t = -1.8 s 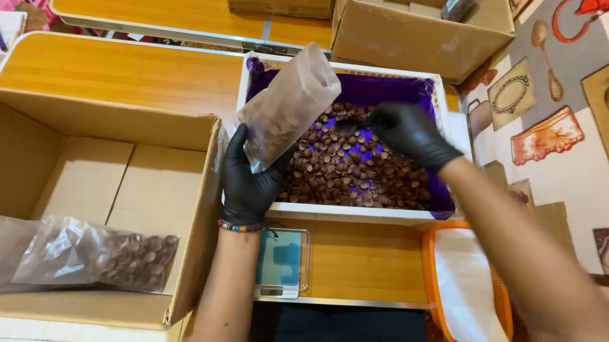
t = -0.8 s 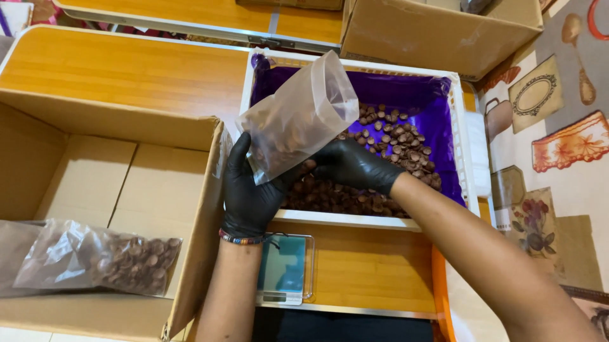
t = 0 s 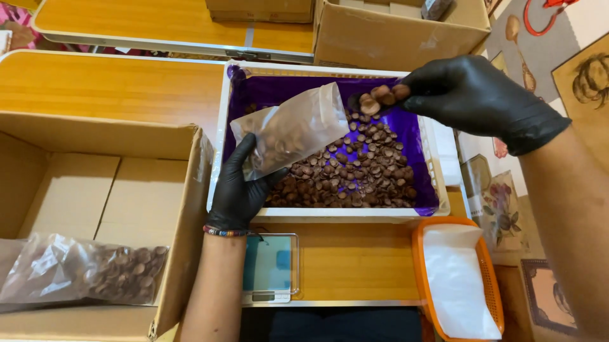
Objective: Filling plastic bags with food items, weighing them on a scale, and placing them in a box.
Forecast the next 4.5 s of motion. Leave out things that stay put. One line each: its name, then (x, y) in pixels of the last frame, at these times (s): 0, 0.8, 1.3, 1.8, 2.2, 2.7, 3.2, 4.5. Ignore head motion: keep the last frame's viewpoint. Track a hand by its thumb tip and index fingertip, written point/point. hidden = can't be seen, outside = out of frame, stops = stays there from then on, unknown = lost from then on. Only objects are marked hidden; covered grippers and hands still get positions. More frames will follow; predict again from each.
translucent plastic bag of chocolate cereal: (288, 131) (282, 121) (281, 122) (277, 122) (277, 121) (273, 121) (270, 121) (280, 126)
black spoon: (392, 96) (336, 66) (357, 189) hidden hidden hidden hidden (349, 65)
left hand: (253, 138)/(267, 128) (247, 140)/(263, 125) (246, 134)/(255, 132) (239, 135)/(252, 128) (233, 132)/(249, 122) (230, 130)/(249, 120) (228, 132)/(248, 121) (248, 138)/(263, 125)
right hand: (403, 105)/(395, 90) (364, 64)/(369, 56) (366, 184)/(371, 183) (301, 196)/(310, 199) (300, 203)/(300, 198) (275, 186)/(274, 184) (305, 176)/(299, 167) (368, 68)/(369, 65)

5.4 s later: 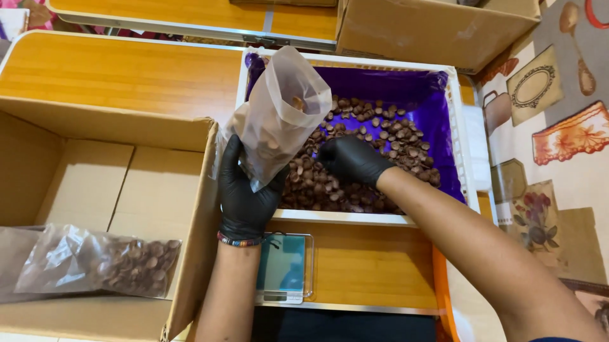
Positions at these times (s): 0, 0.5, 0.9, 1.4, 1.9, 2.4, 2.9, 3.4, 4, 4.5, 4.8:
translucent plastic bag of chocolate cereal: (277, 119) (277, 120) (283, 118) (301, 123) (314, 129) (289, 119) (287, 122) (287, 122) (300, 125) (307, 125) (296, 121)
black spoon: hidden hidden (323, 166) (411, 118) (401, 100) (390, 80) (343, 137) (314, 172) (409, 109) (380, 85) (357, 65)
left hand: (236, 134)/(250, 125) (236, 132)/(255, 122) (240, 132)/(255, 123) (259, 129)/(270, 129) (281, 147)/(279, 128) (254, 137)/(264, 120) (244, 123)/(261, 124) (246, 130)/(261, 125) (299, 173)/(263, 128) (298, 176)/(273, 134) (260, 135)/(272, 119)
right hand: (322, 163)/(318, 159) (297, 176)/(294, 176) (309, 166)/(305, 163) (412, 125)/(409, 114) (384, 88)/(392, 106) (405, 80)/(406, 77) (335, 203)/(335, 195) (322, 184)/(310, 174) (422, 122)/(414, 111) (378, 81)/(377, 93) (395, 46)/(392, 56)

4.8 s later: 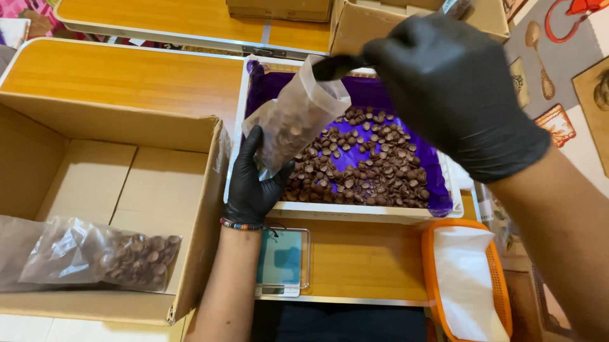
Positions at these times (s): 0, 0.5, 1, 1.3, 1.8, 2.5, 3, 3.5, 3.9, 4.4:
translucent plastic bag of chocolate cereal: (294, 118) (302, 129) (340, 221) (348, 254) (352, 269) (353, 284) (337, 271) (339, 275) (346, 293) (329, 268)
black spoon: (350, 64) (367, 186) (363, 188) (362, 189) stops
left hand: (261, 130)/(272, 117) (261, 130)/(284, 128) (285, 209)/(318, 195) (295, 232)/(330, 222) (294, 245)/(334, 235) (306, 261)/(333, 250) (301, 263)/(318, 242) (303, 259)/(330, 249) (306, 270)/(329, 254) (294, 260)/(318, 247)
right hand: (382, 46)/(379, 55) (376, 188)/(372, 184) (399, 254)/(392, 235) (410, 298)/(403, 284) (401, 258)/(382, 202) (382, 259)/(369, 246) (390, 309)/(382, 300) (387, 292)/(373, 243) (382, 292)/(364, 249) (378, 316)/(362, 298)

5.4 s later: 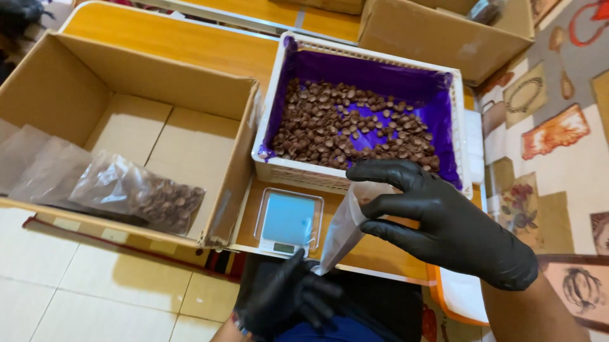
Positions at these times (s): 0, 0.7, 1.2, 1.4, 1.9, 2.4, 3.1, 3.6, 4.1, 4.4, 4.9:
translucent plastic bag of chocolate cereal: (346, 226) (298, 216) (300, 226) (301, 224) (301, 224) (293, 216) (369, 253) (363, 279) (374, 276) stops
left hand: (303, 248)/(328, 270) (265, 265)/(264, 244) (269, 269)/(264, 244) (259, 270)/(260, 262) (267, 269)/(262, 247) (270, 270)/(265, 246) (266, 274)/(271, 266) (320, 269)/(313, 286) (344, 257)/(362, 254) (336, 254)/(351, 246) (337, 258)/(356, 253)
right hand: (368, 228)/(364, 223) (331, 233)/(327, 229) (335, 243)/(330, 235) (360, 245)/(353, 235) (334, 256)/(339, 246) (312, 232)/(314, 230) (392, 268)/(390, 259) (390, 294)/(385, 283) (406, 312)/(405, 306) (404, 315)/(407, 306) (410, 321)/(407, 298)

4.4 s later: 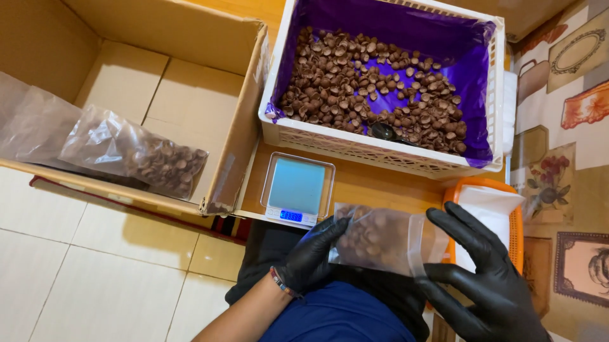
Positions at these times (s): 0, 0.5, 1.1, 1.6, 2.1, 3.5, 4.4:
translucent plastic bag of chocolate cereal: (386, 240) (387, 244) (384, 240) (384, 247) (383, 242) (311, 187) (314, 186)
left hand: (349, 219)/(364, 211) (349, 223)/(369, 218) (346, 223)/(368, 216) (350, 228)/(368, 219) (340, 218)/(370, 221) (258, 227)/(248, 209) (271, 223)/(260, 194)
right hand: (422, 284)/(425, 275) (427, 290)/(426, 267) (433, 284)/(428, 268) (436, 283)/(422, 244) (423, 262)/(418, 259) (344, 218)/(344, 210) (364, 224)/(358, 205)

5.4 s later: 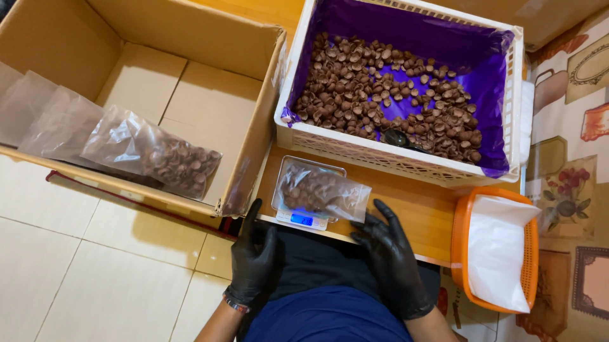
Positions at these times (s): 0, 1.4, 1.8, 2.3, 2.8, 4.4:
translucent plastic bag of chocolate cereal: (324, 193) (323, 183) (337, 211) (347, 197) (319, 196) (310, 187)
black spoon: (406, 143) (406, 143) (406, 143) (406, 143) (398, 131) hidden
left hand: (271, 230)/(256, 199) (266, 233)/(275, 228) (288, 210)/(345, 231) (304, 188)/(324, 188) (284, 183)/(316, 172) (290, 226)/(340, 203)
right hand: (364, 239)/(361, 215) (352, 196)/(350, 194) (362, 221)/(360, 220) (429, 117)/(419, 106) (400, 141)/(391, 127) (339, 111)/(325, 101)

